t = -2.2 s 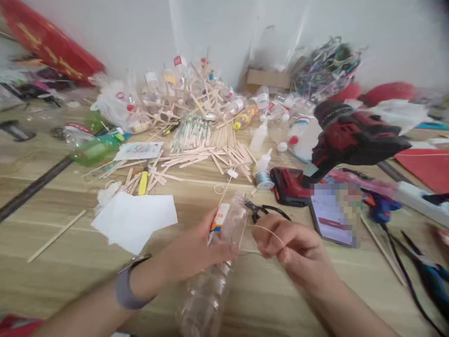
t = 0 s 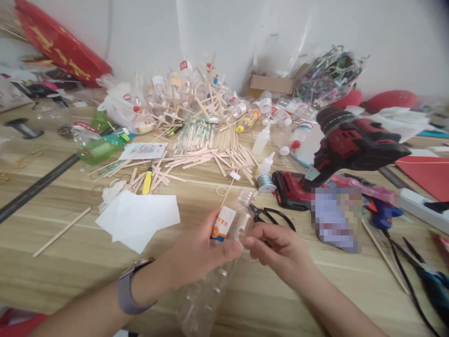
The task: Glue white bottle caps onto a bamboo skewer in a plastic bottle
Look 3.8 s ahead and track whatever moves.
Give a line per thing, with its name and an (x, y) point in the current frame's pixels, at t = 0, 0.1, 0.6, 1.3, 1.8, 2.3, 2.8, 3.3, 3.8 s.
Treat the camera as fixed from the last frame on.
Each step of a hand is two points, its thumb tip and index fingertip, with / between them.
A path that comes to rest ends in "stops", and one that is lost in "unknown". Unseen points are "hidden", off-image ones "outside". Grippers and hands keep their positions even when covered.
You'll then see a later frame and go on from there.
clear plastic bottle with orange and blue label: (213, 269) (214, 268) (216, 264) (219, 286) (214, 280) (216, 287) (214, 281) (212, 282) (211, 283)
thin pale string: (245, 245) (245, 244) (245, 241) (239, 212) hidden hidden hidden hidden hidden
left hand: (243, 243)/(236, 220) (241, 240)/(235, 220) (246, 247)/(240, 221) (254, 259)/(244, 249) (245, 238)/(240, 242) (251, 264)/(239, 249) (244, 234)/(238, 248) (240, 226)/(237, 251) (243, 231)/(240, 254)
right hand: (243, 238)/(253, 257) (241, 238)/(254, 258) (235, 237)/(254, 241) (258, 247)/(261, 202) (242, 240)/(252, 200) (250, 248)/(251, 202) (235, 250)/(249, 200) (240, 253)/(249, 202) (256, 252)/(252, 200)

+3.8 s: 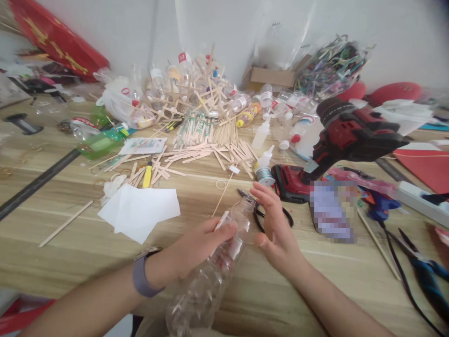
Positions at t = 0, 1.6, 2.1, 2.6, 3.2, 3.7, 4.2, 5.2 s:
clear plastic bottle with orange and blue label: (210, 270) (207, 281) (200, 281) (244, 244) (303, 193) (301, 191) (224, 274) (184, 271)
right hand: (253, 240)/(250, 192) (240, 243)/(238, 200) (227, 254)/(221, 234) unknown

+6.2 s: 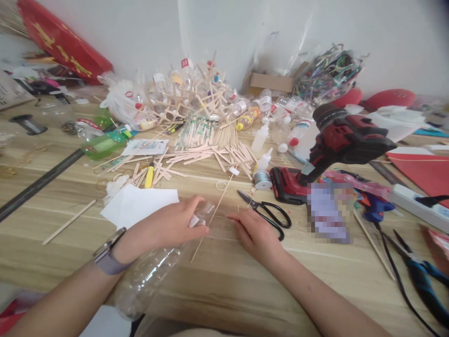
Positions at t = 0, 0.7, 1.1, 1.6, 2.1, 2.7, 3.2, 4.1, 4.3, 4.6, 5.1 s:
clear plastic bottle with orange and blue label: (161, 260) (160, 274) stops
bamboo skewer with white cap: (213, 215) (213, 215) (213, 214) (215, 206) (218, 207) (217, 210) (218, 220) (208, 241) (211, 243) (208, 243) (208, 245)
thin pale string: hidden (224, 217) (226, 218) (225, 212) (229, 212) (230, 216) (231, 221) (232, 213) (230, 209) (228, 209) (229, 205)
left hand: (205, 226)/(203, 202) (211, 205)/(208, 212) (221, 208)/(215, 213) (224, 198)/(221, 202) (225, 197)/(224, 200) (227, 201)/(223, 208) (229, 206)/(225, 212) (226, 196)/(220, 203) (223, 195)/(218, 200) (217, 195)/(216, 199) (218, 195)/(216, 199)
right hand: (234, 220)/(227, 219) (231, 221)/(225, 214) (226, 233)/(228, 234) (222, 248)/(217, 252) (216, 268)/(202, 265) (244, 225)/(227, 213) (219, 242)/(206, 236) (236, 209)/(237, 214) (232, 209)/(233, 213) (227, 208)/(223, 207) (234, 203)/(230, 200)

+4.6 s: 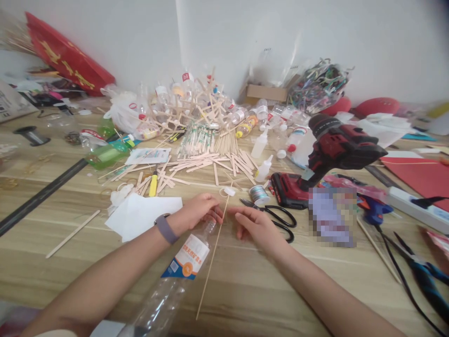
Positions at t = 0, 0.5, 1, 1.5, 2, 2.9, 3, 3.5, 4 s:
bamboo skewer with white cap: (214, 251) (214, 253) (211, 255) (218, 259) (219, 256) (224, 258) (226, 257) (228, 255) (226, 258)
left hand: (220, 202)/(220, 206) (221, 202)/(219, 206) (228, 207)/(226, 212) (230, 208)/(225, 213) (230, 210)/(222, 216) (230, 213)/(225, 219) (231, 212)/(226, 219) stops
right hand: (232, 215)/(227, 214) (239, 210)/(234, 207) (235, 215)/(229, 207) (230, 215)/(229, 205) (229, 216)/(227, 213) (234, 219)/(229, 215) (234, 218)/(229, 210) (232, 213)/(230, 193) (234, 207)/(230, 186)

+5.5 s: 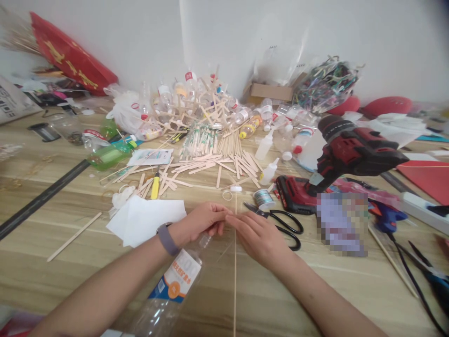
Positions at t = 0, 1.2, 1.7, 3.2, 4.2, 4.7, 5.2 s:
thin pale string: (226, 249) (230, 245) (244, 229) (226, 253) (225, 254) (226, 253) (228, 252)
left hand: (237, 213)/(227, 226) (235, 217)/(228, 223) (233, 220)/(230, 227) (237, 215)/(231, 218) (236, 213)/(231, 222) (236, 216)/(228, 221) (239, 222)/(230, 226)
right hand: (237, 227)/(224, 219) (234, 221)/(241, 234) (222, 246)/(224, 252) (230, 226)/(228, 228) (228, 228)/(230, 233) (231, 221)/(236, 228) (235, 218)/(237, 224)

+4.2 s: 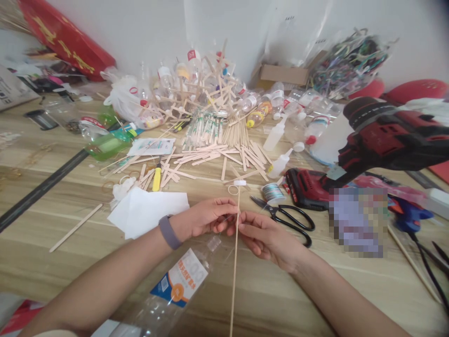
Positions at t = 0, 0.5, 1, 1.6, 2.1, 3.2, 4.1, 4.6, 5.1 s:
thin pale string: (231, 251) (232, 250) (234, 248) (243, 213) (240, 241) (233, 218) (242, 207) (235, 209) (235, 220)
left hand: (243, 209)/(237, 217) (243, 211)/(234, 216) (246, 218)/(236, 221) (239, 217)/(233, 223) (234, 218)/(227, 224) (236, 215)/(222, 224) (243, 217)/(233, 226) (236, 216)/(231, 224) (235, 218)/(230, 226)
right hand: (235, 224)/(237, 229) (238, 217)/(243, 224) (242, 213)/(243, 219) (251, 211)/(247, 213) (247, 216)/(243, 220) (238, 224)/(231, 228) (250, 204)/(247, 205) (238, 217)/(231, 217) (240, 219)/(235, 224)

